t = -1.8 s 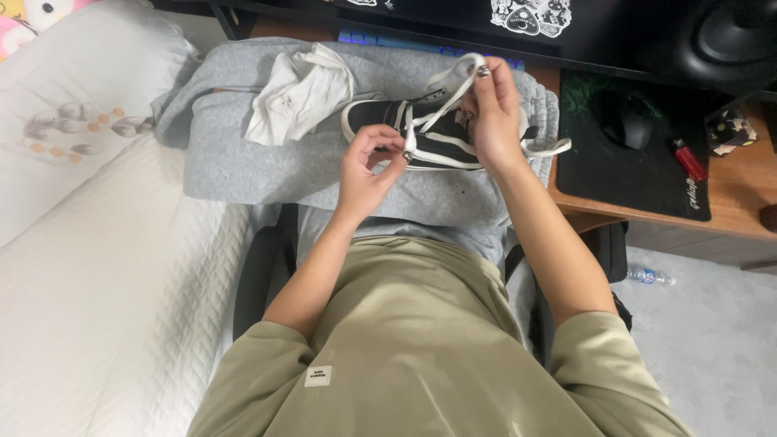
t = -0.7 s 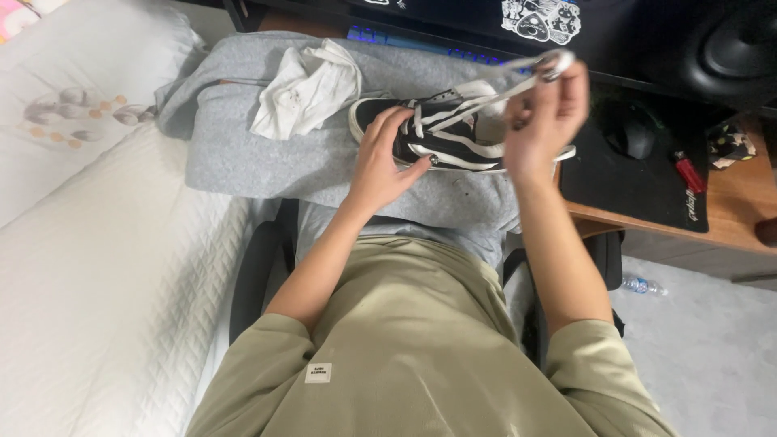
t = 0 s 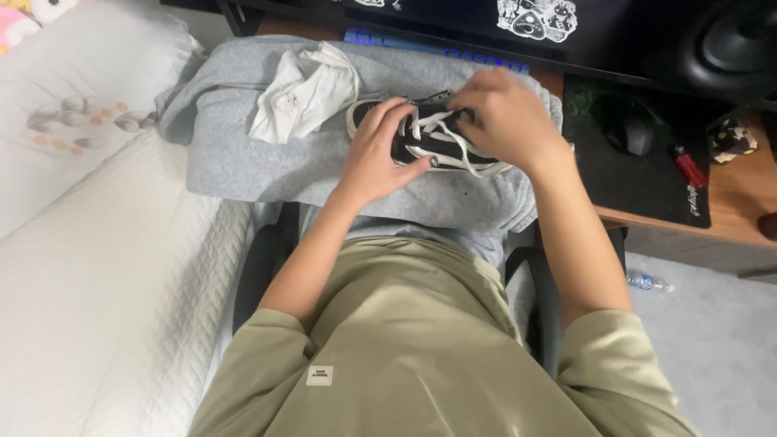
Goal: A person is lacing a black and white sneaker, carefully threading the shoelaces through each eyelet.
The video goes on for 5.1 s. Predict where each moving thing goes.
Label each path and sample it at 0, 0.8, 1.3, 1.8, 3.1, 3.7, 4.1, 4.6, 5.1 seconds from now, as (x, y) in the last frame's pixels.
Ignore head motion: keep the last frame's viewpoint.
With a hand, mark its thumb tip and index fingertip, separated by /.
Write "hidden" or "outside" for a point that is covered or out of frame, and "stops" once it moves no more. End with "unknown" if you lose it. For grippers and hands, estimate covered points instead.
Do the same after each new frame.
black and white sneaker: (437, 134) (443, 134) (429, 125) (398, 124) stops
white shoelace: (439, 126) (455, 96) (490, 58) (507, 110) (476, 117) (475, 62) (472, 58) (498, 47) (469, 93)
left hand: (427, 157)/(414, 112) (456, 161)/(476, 153) (407, 146)/(393, 151) (358, 94)/(361, 106) (448, 73)/(448, 75) (447, 49)/(453, 48) (436, 36)/(437, 36) (464, 49)/(471, 39) (441, 65)/(461, 59)
right hand: (461, 117)/(455, 103) (488, 76)/(485, 72) (539, 31)/(562, 36) (550, 115)/(566, 119) (523, 130)/(525, 126) (490, 77)/(480, 98) (493, 83)/(481, 101) (540, 53)/(538, 48) (490, 81)/(458, 114)

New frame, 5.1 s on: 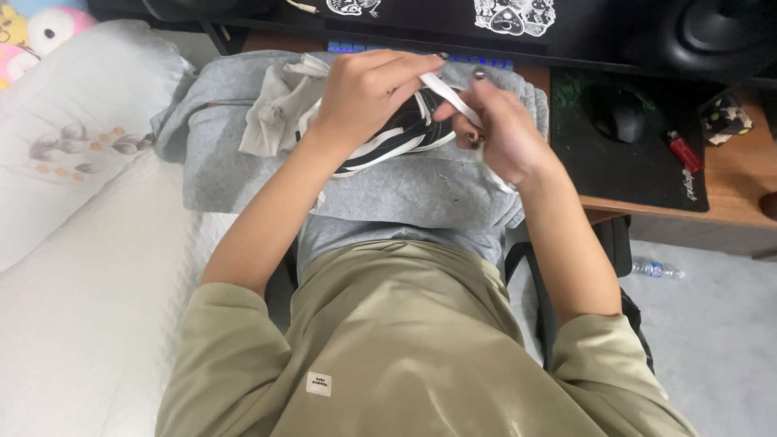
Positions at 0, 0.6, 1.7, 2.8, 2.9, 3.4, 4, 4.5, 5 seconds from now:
white shoelace: (449, 95) (443, 74) (437, 68) (458, 95) (457, 97) (440, 74) (436, 70) (420, 84) (426, 129)
left hand: (420, 68)/(438, 62) (423, 54)/(425, 57) (401, 22)/(408, 37) (443, 105)/(477, 86) (444, 92)/(455, 95) (401, 32)/(417, 33) (397, 5)/(388, 26) (387, 27)/(385, 37) (401, 101)/(408, 98)
right hand: (469, 81)/(441, 116) (461, 95)/(455, 104) (460, 102)/(462, 120) (454, 112)/(456, 108) (453, 115)/(457, 117) (463, 116)/(460, 124) (442, 152)/(443, 152) (437, 183)/(429, 160) (464, 118)/(471, 114)

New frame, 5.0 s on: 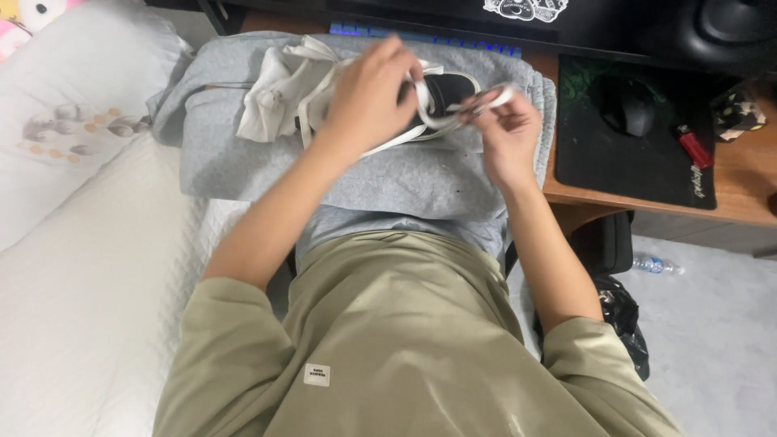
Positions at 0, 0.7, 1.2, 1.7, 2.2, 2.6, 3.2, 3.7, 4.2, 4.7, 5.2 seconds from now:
white shoelace: (432, 117) (425, 91) (425, 91) (423, 91) (423, 90) (419, 86) (427, 90) (369, 78) (346, 68) (350, 78) (297, 55)
left hand: (407, 87)/(415, 84) (414, 126)/(406, 111) (410, 125)/(410, 113) (411, 122)/(411, 114) (401, 101)/(408, 117) (407, 116)/(413, 115) (402, 108)/(406, 112) (304, 28)/(320, 34) (275, 21)/(276, 21) outside outside
right hand: (473, 106)/(480, 102) (438, 126)/(444, 119) (434, 122)/(439, 120) (431, 127)/(433, 127) (427, 126)/(428, 127) (421, 127)/(429, 126) (417, 122)/(420, 104) (402, 129)/(420, 114) (400, 130)/(430, 92) (400, 130)/(445, 79) (399, 129)/(431, 80)

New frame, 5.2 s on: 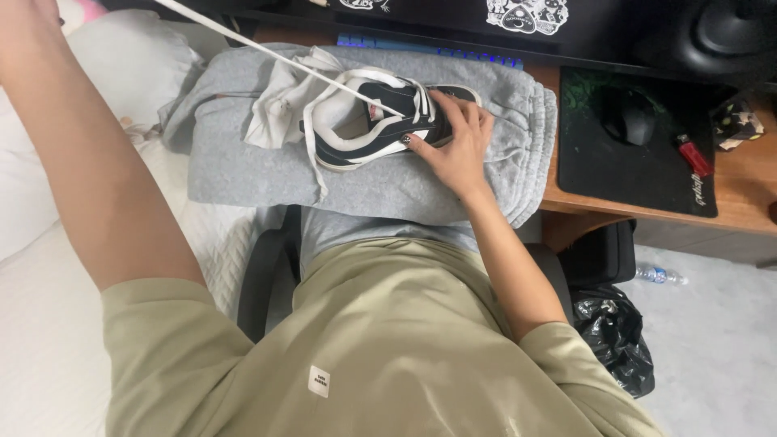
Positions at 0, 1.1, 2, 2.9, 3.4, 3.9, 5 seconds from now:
black and white sneaker: (391, 121) (389, 128) (390, 129) (393, 122) (393, 127) (396, 130) (406, 127)
white shoelace: (303, 68) (414, 115) (411, 104) (426, 121) (416, 94) (435, 101) (397, 15)
left hand: outside (396, 123)/(401, 116) (386, 123)/(389, 115) (403, 138)/(395, 126) (376, 114)/(372, 72) (357, 97)/(367, 100) (342, 10)/(335, 26)
right hand: (401, 140)/(433, 93) (423, 118)/(425, 116) (407, 153)/(421, 129) (428, 141)/(425, 105) (412, 136)/(413, 125) (452, 122)/(439, 96) (449, 33)/(445, 43)

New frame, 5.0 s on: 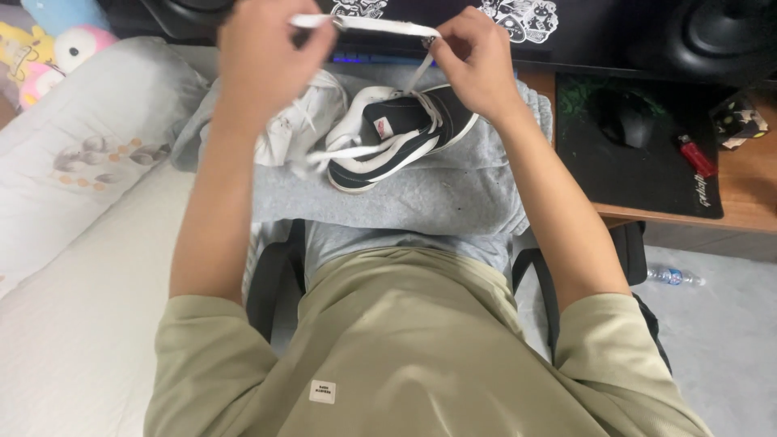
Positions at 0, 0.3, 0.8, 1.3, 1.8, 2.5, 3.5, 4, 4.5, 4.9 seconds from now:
white shoelace: (386, 27) (380, 41) (466, 85) (479, 139) (457, 108) (409, 140) (393, 150) (415, 94) (433, 99) (450, 96)
left hand: (331, 25)/(324, 40) (338, 32)/(327, 42) (401, 123)/(411, 113) (418, 208)/(431, 212) (385, 143)/(381, 139) (426, 128)/(419, 99) (410, 100)/(403, 113) unknown
right hand: (436, 41)/(434, 51) (410, 71)/(407, 68) (515, 47)/(511, 44) (511, 112)/(483, 101) (498, 126)/(476, 138) (405, 183)/(387, 193) (392, 192)/(381, 202) (474, 137)/(457, 153) (485, 76)/(459, 82) (450, 52)/(445, 68)

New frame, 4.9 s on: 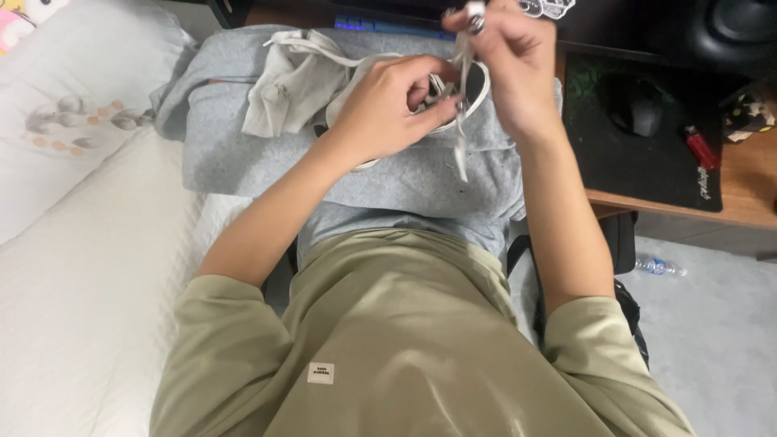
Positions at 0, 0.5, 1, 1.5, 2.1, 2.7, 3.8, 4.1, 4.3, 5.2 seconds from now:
white shoelace: (463, 73) (443, 70) (444, 61) (440, 55) (425, 67) (436, 87) (428, 90) (430, 90) (428, 92) (412, 92)
left hand: (457, 96)/(457, 90) (441, 61)/(441, 75) (437, 0)/(417, 24) (406, 4)/(382, 30) (381, 11)/(365, 34) (408, 115)/(420, 112) (410, 105)/(418, 108) (406, 97)/(414, 103) (394, 86)/(406, 88) (368, 61)/(373, 65)
right hand: (469, 23)/(461, 42) (448, 83)/(436, 81) (443, 96)/(450, 105) (436, 94)/(441, 75) (437, 121)/(438, 112) (438, 121)/(441, 117) (424, 126)/(428, 122) (419, 124)/(425, 121) (417, 125)/(441, 103) (416, 128)/(428, 90)

